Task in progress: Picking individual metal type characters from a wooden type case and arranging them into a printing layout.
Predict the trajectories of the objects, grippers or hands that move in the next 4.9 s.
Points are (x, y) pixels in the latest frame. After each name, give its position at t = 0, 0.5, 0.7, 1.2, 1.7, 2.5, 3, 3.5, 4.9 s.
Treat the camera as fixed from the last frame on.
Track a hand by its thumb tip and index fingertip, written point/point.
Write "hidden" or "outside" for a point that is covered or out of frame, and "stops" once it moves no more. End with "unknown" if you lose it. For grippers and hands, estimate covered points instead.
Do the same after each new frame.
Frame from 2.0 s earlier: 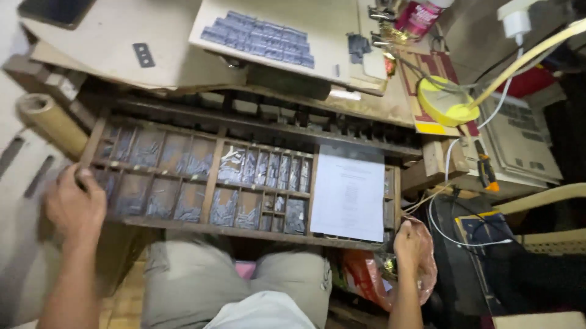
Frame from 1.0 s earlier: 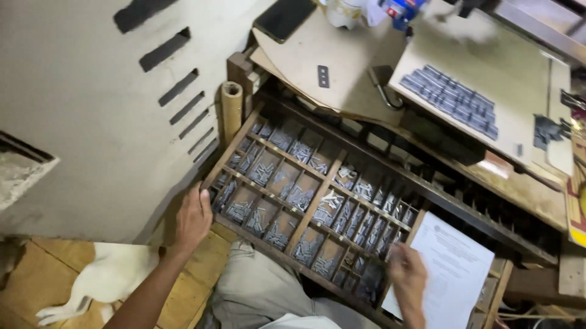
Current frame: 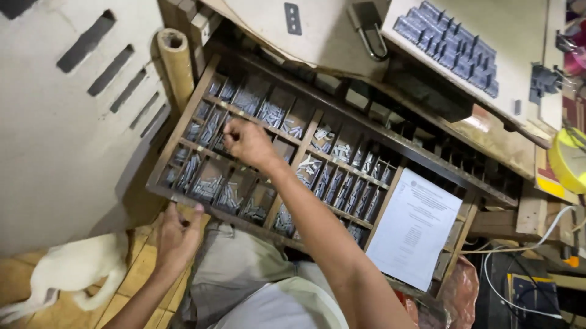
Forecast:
small row of metal type pieces: hidden (236, 176) (270, 234) (258, 241) (259, 226) (170, 221) (177, 224) (242, 234) (258, 243)
left hand: (199, 207)/(181, 213) (234, 224)/(219, 195) (263, 242)/(270, 229) (255, 247)/(262, 235) (256, 238)/(254, 219) (170, 230)/(167, 217) (179, 232)/(178, 221) (239, 242)/(232, 230) (257, 248)/(255, 231)
right hand: (230, 143)/(226, 138) (242, 183)/(237, 188) (271, 237)/(266, 239) (286, 223)/(286, 215) (265, 226)/(265, 226) (188, 185)/(186, 190) (220, 196)/(219, 209) (257, 223)/(252, 238) (266, 239)/(258, 238)

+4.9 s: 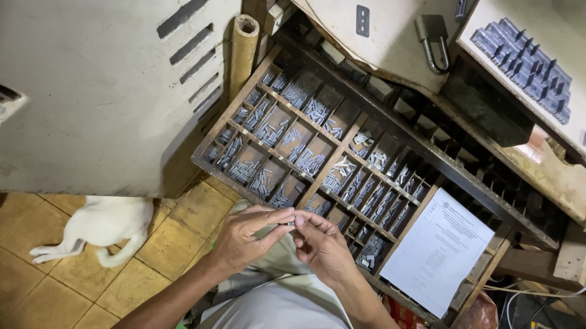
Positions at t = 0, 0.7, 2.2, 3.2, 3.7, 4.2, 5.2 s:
small row of metal type pieces: (290, 223) (273, 213) (234, 205) (281, 219) (280, 219) (286, 222) (289, 224)
left hand: (289, 228)/(291, 210) (268, 223)/(271, 206) (236, 211)/(236, 202) (275, 225)/(278, 211) (277, 228)/(277, 210) (277, 228)/(285, 214) (284, 228)/(288, 214)
right hand: (298, 222)/(290, 219) (281, 215)/(279, 210) (250, 176)/(251, 174) (302, 214)/(291, 216) (294, 225)/(287, 219) (292, 223)/(286, 225) (298, 229)/(288, 226)

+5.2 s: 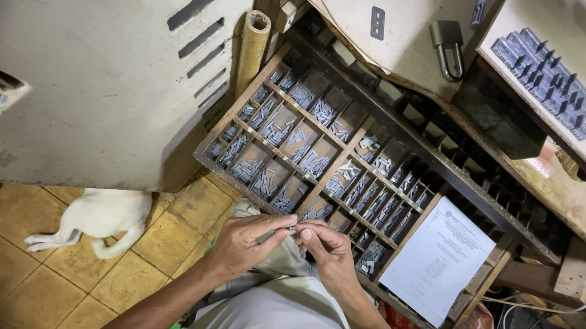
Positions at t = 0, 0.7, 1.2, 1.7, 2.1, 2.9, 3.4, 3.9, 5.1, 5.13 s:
small row of metal type pieces: (294, 228) (286, 228) (289, 227) (290, 227) (290, 227) (291, 232) (289, 234) (299, 240) (319, 243) (318, 235)
left hand: (289, 232)/(294, 217) (285, 233)/(287, 215) (287, 233)/(289, 214) (288, 234)/(290, 212) (288, 235)/(292, 217) (288, 236)/(293, 223) (290, 244)/(292, 215) (299, 246)/(304, 228) (317, 246)/(328, 233) (314, 243)/(324, 226)
right hand: (303, 233)/(292, 229) (295, 238)/(288, 230) (296, 237)/(289, 230) (297, 235)/(290, 229) (297, 237)/(291, 230) (356, 195)/(364, 183) (368, 191)/(365, 193) (349, 243)/(349, 236) (326, 230)/(316, 233) (327, 219)/(317, 224)

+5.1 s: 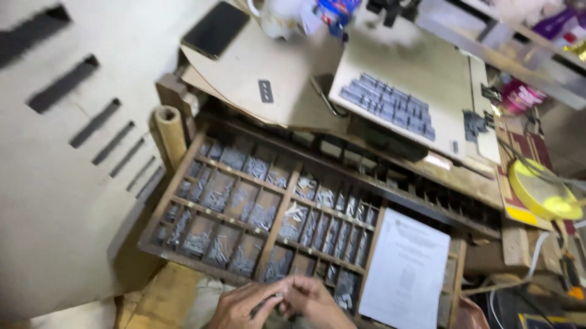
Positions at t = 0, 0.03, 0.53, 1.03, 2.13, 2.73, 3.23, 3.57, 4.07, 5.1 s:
small row of metal type pieces: (279, 294) (275, 287) hidden hidden (339, 302) (346, 310) (346, 315) (348, 314) (349, 315) (261, 306)
left hand: (277, 299)/(283, 281) (273, 296)/(279, 276) (220, 301)/(232, 290) (228, 303)/(246, 296) (336, 310)/(343, 297) (348, 318)/(348, 298) (350, 324)/(350, 302) (345, 320)/(347, 299) (350, 322)/(351, 302) (261, 308)/(263, 299)
right hand: (284, 279)/(276, 285) (282, 267)/(275, 275) (261, 174)/(257, 179) (283, 239)/(275, 242) (379, 312)/(372, 303) (388, 320)/(380, 312) (368, 320)/(362, 315) (365, 318)/(347, 313) (364, 327)/(349, 314) (231, 219)/(228, 214)

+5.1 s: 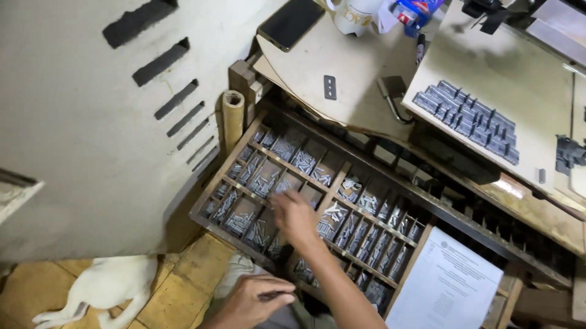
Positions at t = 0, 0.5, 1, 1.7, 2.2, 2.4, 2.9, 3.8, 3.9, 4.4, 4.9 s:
small row of metal type pieces: (292, 293) hidden hidden (377, 314) (389, 324) outside (381, 326) outside outside stops
right hand: (274, 205)/(271, 200) (264, 195)/(255, 190) (325, 248)/(317, 243) outside/(403, 321) outside outside outside/(396, 323) outside stops

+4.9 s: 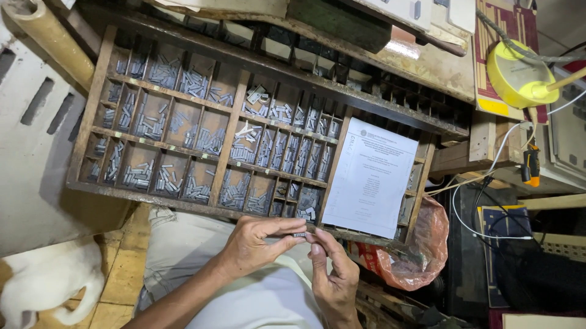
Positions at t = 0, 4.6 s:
small row of metal type pieces: (299, 235) outside
left hand: (302, 242)/(303, 221) (253, 135)/(259, 122)
right hand: (316, 250)/(317, 230) outside

